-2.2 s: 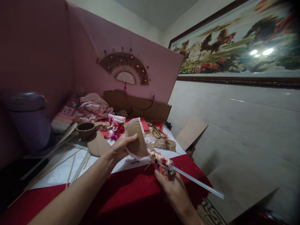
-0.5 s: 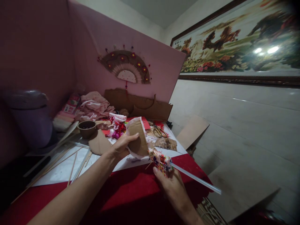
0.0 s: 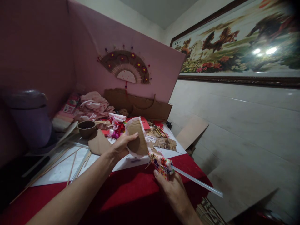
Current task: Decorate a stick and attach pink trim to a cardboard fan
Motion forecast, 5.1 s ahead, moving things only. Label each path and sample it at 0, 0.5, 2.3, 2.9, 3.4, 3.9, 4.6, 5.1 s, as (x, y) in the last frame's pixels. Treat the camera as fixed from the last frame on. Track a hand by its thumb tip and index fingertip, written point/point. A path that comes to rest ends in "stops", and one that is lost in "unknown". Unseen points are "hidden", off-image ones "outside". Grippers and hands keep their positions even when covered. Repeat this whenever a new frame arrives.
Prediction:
floral-patterned hot glue gun: (162, 164) (161, 162) hidden (161, 162) (162, 163) (171, 156) (178, 149) (176, 151)

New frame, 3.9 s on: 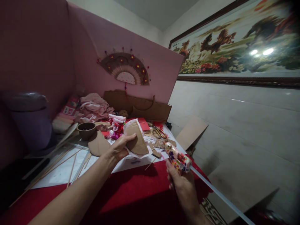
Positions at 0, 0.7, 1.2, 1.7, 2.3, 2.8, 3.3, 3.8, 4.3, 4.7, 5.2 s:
cardboard fan piece with pink trim: (136, 139) (135, 138) (136, 138) (129, 123) (111, 128) (114, 132) (115, 133) stops
floral-patterned hot glue gun: (171, 156) (178, 150) (176, 152) (176, 155) stops
left hand: (138, 135)/(139, 132) (138, 134)/(139, 132) (139, 135)/(139, 131) (129, 121)/(132, 112) (112, 125)/(116, 120) (113, 128)/(119, 123) (113, 129)/(120, 123) (115, 131)/(121, 123) stops

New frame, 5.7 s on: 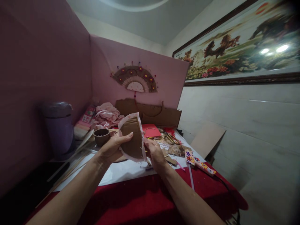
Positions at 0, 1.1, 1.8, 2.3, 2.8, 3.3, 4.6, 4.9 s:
cardboard fan piece with pink trim: (133, 138) (134, 140) (137, 144) (139, 145) (139, 146) (139, 147) (142, 152) (143, 155)
left hand: (134, 134)/(138, 128) (138, 137)/(140, 130) (139, 141)/(143, 133) (141, 144)/(144, 135) (142, 144)/(145, 136) (143, 144)/(146, 136) (146, 148)/(149, 140) (147, 150)/(150, 145)
right hand: (144, 138)/(142, 146) (143, 142)/(143, 151) (149, 136)/(146, 144) (148, 137)/(147, 147) (148, 139)/(148, 150) (148, 138)/(145, 147) (153, 136)/(149, 145) (153, 133)/(150, 142)

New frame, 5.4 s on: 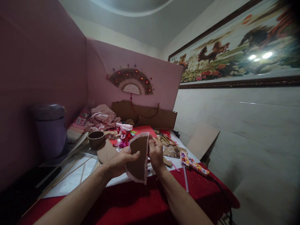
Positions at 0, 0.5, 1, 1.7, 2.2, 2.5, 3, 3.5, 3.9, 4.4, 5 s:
cardboard fan piece with pink trim: (138, 158) (137, 159) (138, 157) (138, 159) (137, 155) (136, 153) (134, 150) (132, 149) (131, 148) (131, 151) (131, 153)
left hand: (142, 154)/(145, 151) (144, 155)/(146, 152) (143, 152)/(146, 148) (145, 154)/(146, 148) (142, 151)/(144, 143) (140, 148)/(142, 141) (134, 144)/(138, 134) (133, 143)/(135, 137) (132, 144)/(134, 136) (131, 138)/(134, 137) (131, 137)/(133, 136)
right hand: (150, 136)/(148, 146) (149, 138)/(150, 148) (151, 136)/(148, 146) (149, 138)/(150, 149) (144, 139)/(146, 150) (145, 138)/(144, 149) (138, 146)/(138, 150) (135, 148)/(138, 153) (135, 150)/(139, 154) (134, 152)/(141, 157) (134, 152)/(141, 158)

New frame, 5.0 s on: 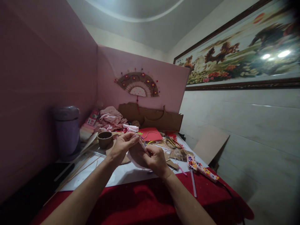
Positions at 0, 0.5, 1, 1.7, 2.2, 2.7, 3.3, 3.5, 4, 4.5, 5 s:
left hand: (139, 138)/(141, 137) (139, 139)/(140, 140) (139, 138)/(141, 140) (139, 138)/(140, 140) (139, 139)/(140, 139) (140, 139)/(140, 138) (135, 133)/(141, 136) (139, 139)/(142, 139) (142, 143)/(144, 140) stops

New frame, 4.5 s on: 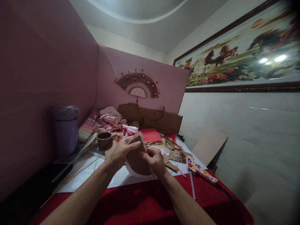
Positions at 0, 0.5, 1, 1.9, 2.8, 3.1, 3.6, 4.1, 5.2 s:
cardboard fan piece with pink trim: (138, 156) (138, 158) (138, 158) (138, 158) (138, 159) (138, 159) (137, 156) (135, 150) (137, 154)
right hand: (140, 153)/(144, 159) (140, 153)/(144, 159) (140, 153)/(143, 159) (140, 152)/(144, 158) (140, 151)/(145, 159) (140, 151)/(144, 158) (141, 150)/(142, 157) (153, 132)/(147, 139) (146, 137)/(143, 136)

